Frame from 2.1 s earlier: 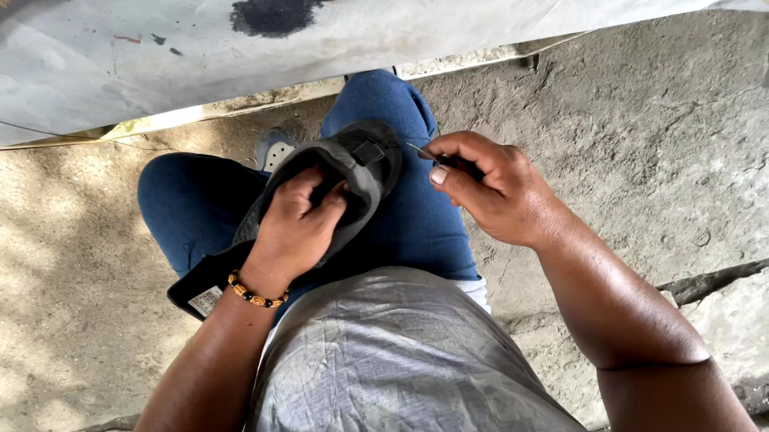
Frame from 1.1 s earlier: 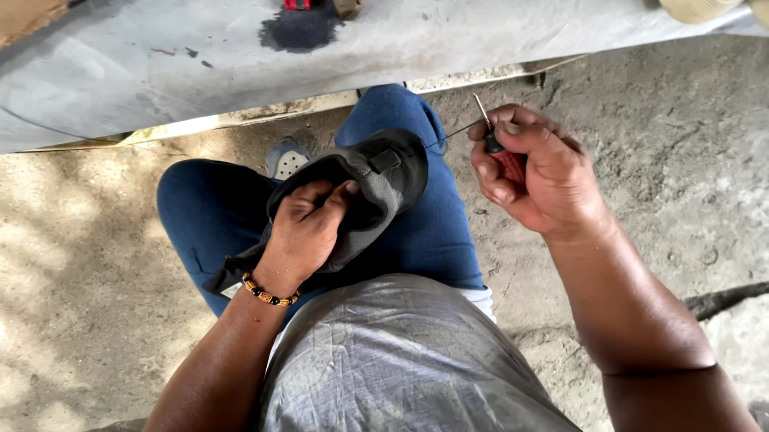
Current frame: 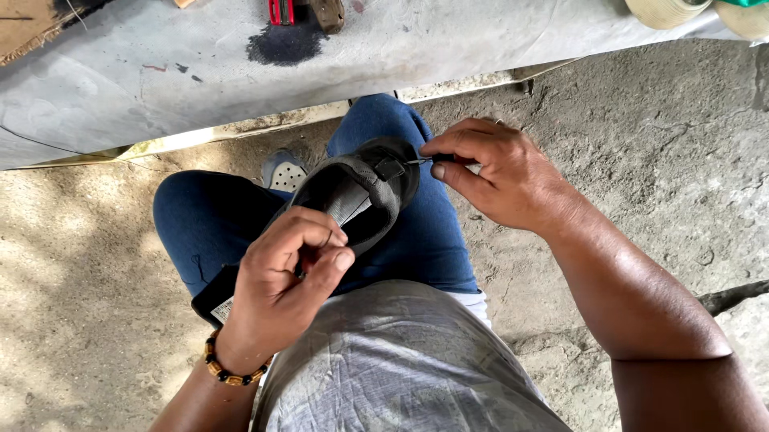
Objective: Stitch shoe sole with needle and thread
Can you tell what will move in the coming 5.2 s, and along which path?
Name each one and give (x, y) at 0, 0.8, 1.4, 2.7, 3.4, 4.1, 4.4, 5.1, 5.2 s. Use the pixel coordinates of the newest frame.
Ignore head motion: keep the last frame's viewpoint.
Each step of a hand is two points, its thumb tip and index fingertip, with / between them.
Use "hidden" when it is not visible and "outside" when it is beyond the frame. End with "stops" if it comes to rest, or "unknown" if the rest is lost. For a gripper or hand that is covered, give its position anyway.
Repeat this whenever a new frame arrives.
black sneaker: (342, 216) (338, 204) (338, 238) (343, 228) (317, 235) (318, 232) (329, 246) (339, 243) (340, 243)
red-handled stitching awl: (442, 158) (524, 202) hidden (435, 179) (430, 166) (435, 165) (503, 153) (433, 189) (434, 188)
black thread: hidden (458, 157) (619, 126) hidden hidden hidden hidden hidden hidden
left hand: (345, 252)/(331, 263) (392, 240)/(360, 194) (335, 203)/(316, 203) (352, 231)/(329, 184) (286, 219)/(268, 237) (275, 219)/(259, 194) (374, 212)/(364, 211) (362, 209)/(366, 200) (360, 211)/(366, 200)
right hand: (434, 167)/(420, 147) (530, 180)/(499, 175) (682, 183)/(640, 174) (382, 200)/(414, 147) (370, 191)/(425, 165) (401, 182)/(417, 163) (484, 161)/(478, 132) (423, 192)/(403, 170) (424, 192)/(404, 169)

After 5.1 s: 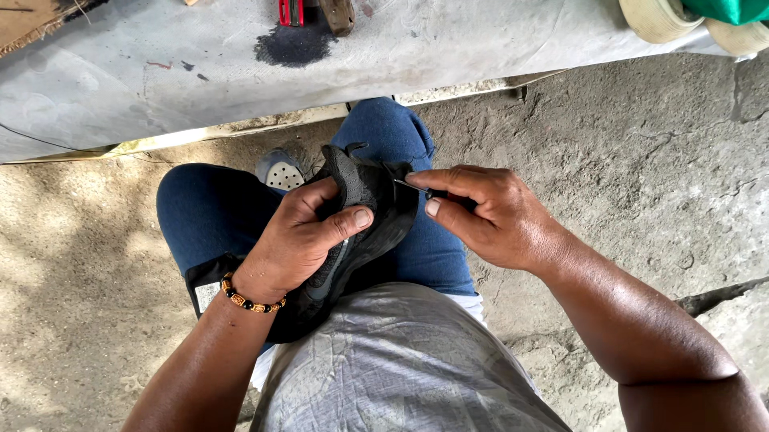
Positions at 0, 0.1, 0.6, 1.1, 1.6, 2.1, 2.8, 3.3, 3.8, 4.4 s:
black sneaker: (342, 246) (343, 245) (343, 246) (345, 243) (343, 241) (324, 238) (328, 241) (329, 242) (323, 242) (318, 240)
red-handled stitching awl: (440, 194) (441, 194) (443, 194) (418, 181) (419, 176) (419, 170) (417, 159) (425, 165) stops
left hand: (366, 212)/(371, 204) (364, 214)/(369, 204) (365, 215)/(372, 202) (364, 209)/(379, 187) (370, 207)/(378, 192) (302, 186)/(262, 180) (333, 171)/(344, 178) (351, 203)/(366, 193) (318, 189)/(307, 149) (287, 180)/(280, 143)
right hand: (430, 197)/(410, 174) (431, 197)/(410, 174) (436, 192)/(409, 175) (425, 181)/(416, 186) (414, 193)/(403, 192) (412, 187)/(408, 171) (397, 162)/(400, 158) (409, 169)/(407, 163) stops

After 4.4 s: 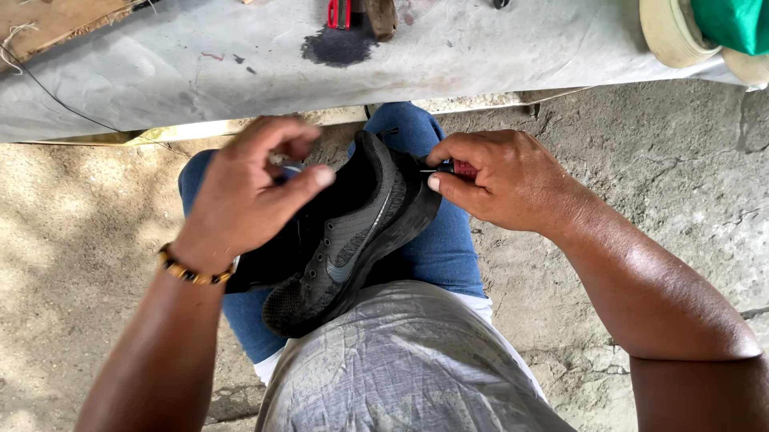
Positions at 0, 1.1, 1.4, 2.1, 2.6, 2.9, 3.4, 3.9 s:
black sneaker: (346, 234) (350, 235) (363, 237) (351, 234) (351, 236) (351, 234) (358, 237) (362, 240)
left hand: (323, 174)/(319, 140) (347, 179)/(361, 172) (378, 188)/(397, 179) (317, 180)/(314, 184) (363, 180)/(356, 190) (330, 183)/(327, 178) (359, 188)/(369, 190) (381, 194)/(398, 184)
right hand: (438, 173)/(433, 163) (435, 179)/(446, 169) (436, 176)/(442, 168) (435, 184)/(440, 164) (435, 185)/(441, 164) (437, 185)/(441, 164) (435, 183)/(440, 168) (439, 176)/(445, 174)

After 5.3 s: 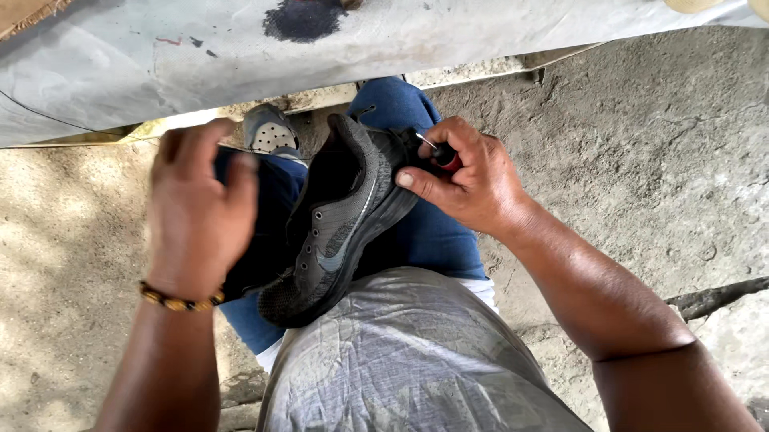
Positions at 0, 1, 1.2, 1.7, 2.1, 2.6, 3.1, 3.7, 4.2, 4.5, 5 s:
black sneaker: (336, 222) (353, 223) (354, 222) stops
red-handled stitching awl: (442, 154) (444, 153) (451, 153) (460, 148) (454, 172) (458, 165) (461, 170) (454, 156) (451, 154) (448, 133) (461, 143)
black thread: hidden hidden hidden hidden hidden hidden hidden hidden hidden (410, 131) (423, 145)
left hand: (236, 151)/(232, 127) (388, 180)/(347, 170) (384, 176)/(342, 173) (385, 176)/(340, 179) (387, 177)/(339, 183) (389, 179)/(345, 182) (388, 178)/(344, 181) (389, 181)/(352, 181) stops
right hand: (402, 176)/(428, 151) (402, 179)/(423, 143) (433, 165)/(431, 148) (450, 157)/(434, 149) (434, 183)/(432, 164) (440, 174)/(438, 152) (441, 179)/(435, 164) (443, 167)/(440, 147) (435, 165)/(432, 143) (443, 139)/(432, 119) (448, 152)/(436, 135)

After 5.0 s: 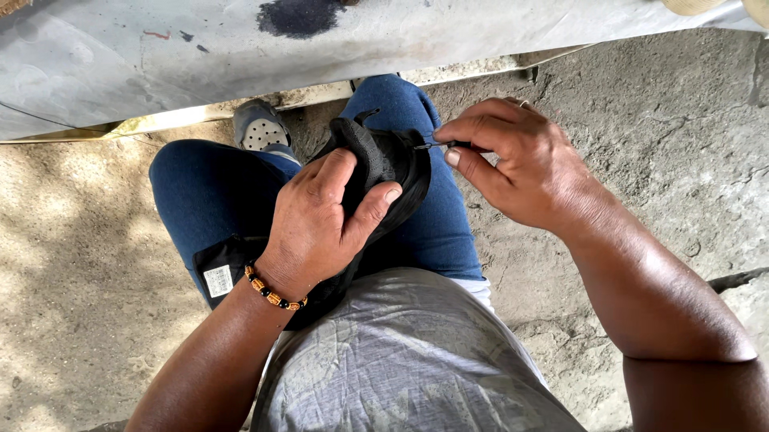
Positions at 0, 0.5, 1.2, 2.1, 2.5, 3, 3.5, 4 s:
black sneaker: (357, 222) (356, 223) (351, 219) (347, 226) (348, 241) (341, 222) stops
red-handled stitching awl: (461, 145) (475, 150) outside (481, 164) (520, 139) (448, 170) (454, 153) (552, 153)
black thread: (423, 146) (434, 145) (567, 121) (431, 153) (440, 171) (418, 158) (438, 153) (466, 147)
left hand: (392, 189)/(355, 186) (392, 189)/(357, 184) (388, 188)/(351, 184) (373, 184)/(338, 184) (378, 205)/(345, 203) (369, 175)/(343, 165) (374, 183)/(344, 170) (360, 189)/(331, 195)
right hand: (448, 154)/(436, 136) (460, 162)/(447, 158) outside (446, 172)/(450, 175) (478, 137)/(487, 92) (432, 173)/(431, 179) (430, 157)/(420, 117) (515, 154)/(507, 172)

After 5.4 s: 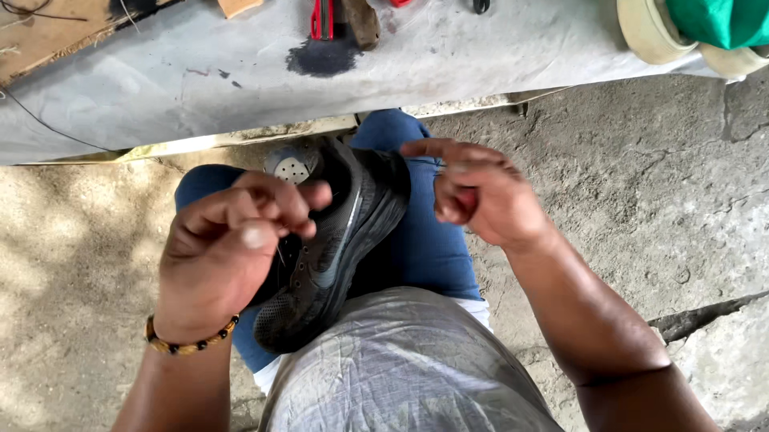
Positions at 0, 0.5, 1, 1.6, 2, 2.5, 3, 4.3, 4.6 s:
black sneaker: (334, 246) (340, 248) (330, 247) (358, 252) (356, 250) (359, 248) (359, 246) (353, 253) (354, 253)
red-handled stitching awl: (463, 194) (434, 180) (441, 187) (489, 207) (480, 217) (461, 216) (460, 214) (419, 203) (424, 202)
black thread: (284, 254) hidden hidden hidden (439, 176) (444, 178) (444, 178) hidden hidden
left hand: (279, 227)/(268, 244) (336, 204)/(326, 215) (305, 249)/(270, 283) (400, 229)/(382, 232) (390, 225)/(388, 218) (391, 226)/(392, 212) (392, 225)/(394, 215) (385, 224)/(383, 222) (382, 220)/(387, 198)
right hand: (437, 176)/(446, 198) (389, 200)/(419, 168) (392, 204)/(440, 200) (475, 205)/(453, 182) (457, 225)/(447, 184) (448, 222)/(428, 200) (454, 217)/(427, 196) (422, 209)/(413, 213) (432, 210)/(420, 208)

